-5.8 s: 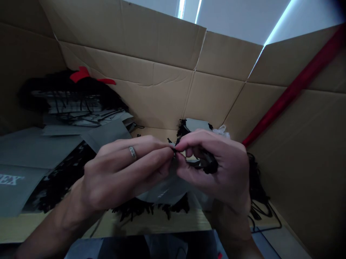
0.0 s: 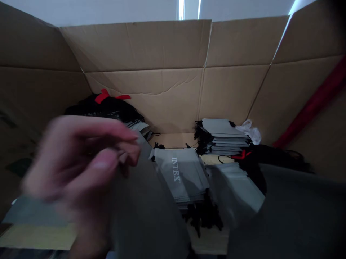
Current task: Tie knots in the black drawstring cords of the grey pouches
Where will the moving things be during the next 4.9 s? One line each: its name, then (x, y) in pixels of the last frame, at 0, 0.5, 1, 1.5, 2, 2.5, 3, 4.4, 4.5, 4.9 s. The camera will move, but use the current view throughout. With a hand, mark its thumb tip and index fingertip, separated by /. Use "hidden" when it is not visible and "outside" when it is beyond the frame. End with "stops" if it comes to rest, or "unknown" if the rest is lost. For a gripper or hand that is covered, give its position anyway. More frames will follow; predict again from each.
grey INTEX drawstring pouch: (146, 209) (170, 161) (189, 218) (182, 220) (184, 202) (183, 204) (177, 208) (166, 239) (165, 249) (166, 226)
grey INTEX drawstring pouch: hidden hidden (241, 246) (233, 236) (237, 219) (233, 216) (229, 216) (219, 220) (218, 226) (217, 222)
left hand: (125, 128)/(136, 132) (114, 107)/(130, 113) (166, 117)/(176, 132) (196, 163)/(208, 159) (210, 158)/(199, 176) (206, 157)/(201, 155) (192, 158)/(199, 162) (193, 168)/(174, 185) (190, 170)/(170, 187) (188, 168)/(178, 175)

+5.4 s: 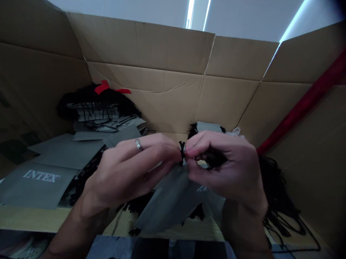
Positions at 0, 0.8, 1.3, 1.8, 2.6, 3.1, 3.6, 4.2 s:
grey INTEX drawstring pouch: (167, 200) (161, 221) (171, 191) (177, 189) (173, 186) (172, 192) (179, 217) (175, 184)
grey INTEX drawstring pouch: (205, 196) (204, 208) (207, 191) (211, 201) (207, 194) (200, 204) (215, 212) (201, 189)
left hand: (174, 159)/(179, 167) (181, 169)/(161, 177) (179, 152)/(189, 152) (178, 154)/(185, 150) (182, 153)/(186, 148) unknown
right hand: (189, 160)/(193, 165) (187, 166)/(194, 175) (193, 150)/(197, 157) (188, 150)/(190, 157) (190, 150)/(195, 159) (188, 155)/(194, 163) (183, 163)/(194, 167) (192, 147)/(196, 153)

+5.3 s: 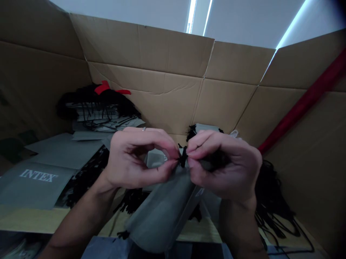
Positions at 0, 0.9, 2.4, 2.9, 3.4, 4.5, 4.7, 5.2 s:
grey INTEX drawstring pouch: (161, 209) (173, 189) (171, 190) (165, 198) (170, 198) (161, 206) (161, 193) (175, 210)
grey INTEX drawstring pouch: (201, 198) (199, 192) (200, 195) (192, 199) (195, 199) (199, 201) (202, 199) (205, 233)
left hand: (179, 159)/(177, 164) (179, 157)/(183, 163) (179, 159)/(183, 164) (177, 154)/(180, 160) (176, 172)/(185, 170) (185, 166)/(175, 170) (182, 157)/(183, 150) (188, 168)/(193, 161)
right hand: (188, 160)/(192, 166) (185, 156)/(191, 163) (189, 156)/(193, 159) (192, 150)/(199, 158) (189, 156)/(194, 161) (189, 164)/(196, 171) (189, 160)/(197, 168) (202, 169)/(209, 172)

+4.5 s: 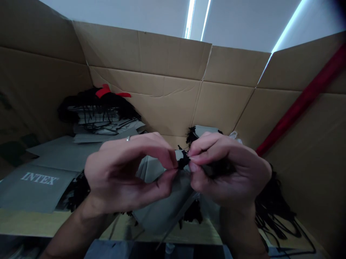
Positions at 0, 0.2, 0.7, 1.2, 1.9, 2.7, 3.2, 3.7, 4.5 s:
grey INTEX drawstring pouch: (162, 205) (162, 192) (175, 208) (179, 203) (166, 207) (166, 203) (166, 203) (165, 203) (173, 197)
grey INTEX drawstring pouch: (199, 200) (201, 197) (204, 230) (211, 225) (212, 222) (214, 218) (212, 216) (212, 216) (201, 217)
left hand: (185, 166)/(175, 170) (182, 158)/(182, 151) (188, 168)/(192, 161) (191, 168)/(196, 164) (177, 163)/(185, 160) (178, 162)/(188, 160) (179, 160)/(186, 159) (179, 159)/(185, 161) (184, 166)/(186, 171)
right hand: (189, 164)/(196, 170) (189, 161)/(196, 168) (201, 169)/(207, 171) (191, 157)/(194, 161) (179, 164)/(192, 160) (189, 157)/(194, 161) (185, 158)/(193, 161) (180, 160)/(195, 163) (173, 177)/(187, 172)

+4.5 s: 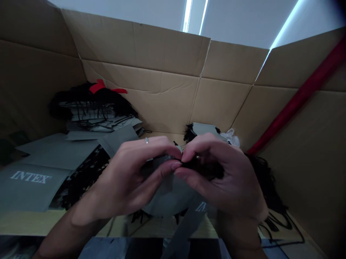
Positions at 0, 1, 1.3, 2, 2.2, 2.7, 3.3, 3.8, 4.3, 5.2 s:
grey INTEX drawstring pouch: (168, 194) (158, 226) (152, 229) (158, 222) (157, 221) (154, 222) (150, 211) (157, 217) (154, 222) (168, 197)
grey INTEX drawstring pouch: (196, 214) (206, 221) (202, 225) (206, 222) (209, 225) (210, 226) (194, 203) (207, 222) (203, 221) (198, 199)
left hand: (179, 163)/(182, 168) (183, 181)/(170, 196) (181, 181)/(160, 199) (177, 162)/(170, 180) (180, 163)/(179, 182) (173, 151)/(164, 176) (177, 159)/(158, 178) (172, 149)/(162, 178) (177, 152)/(157, 175) (185, 154)/(179, 177)
right hand: (169, 175)/(183, 169) (165, 203)/(186, 186) (167, 192)/(186, 180) (172, 169)/(191, 163) (173, 167)/(190, 164) (178, 162)/(180, 157) (183, 156)/(178, 154) (181, 159)/(180, 145) (181, 162)/(181, 157) (186, 153)/(177, 158)

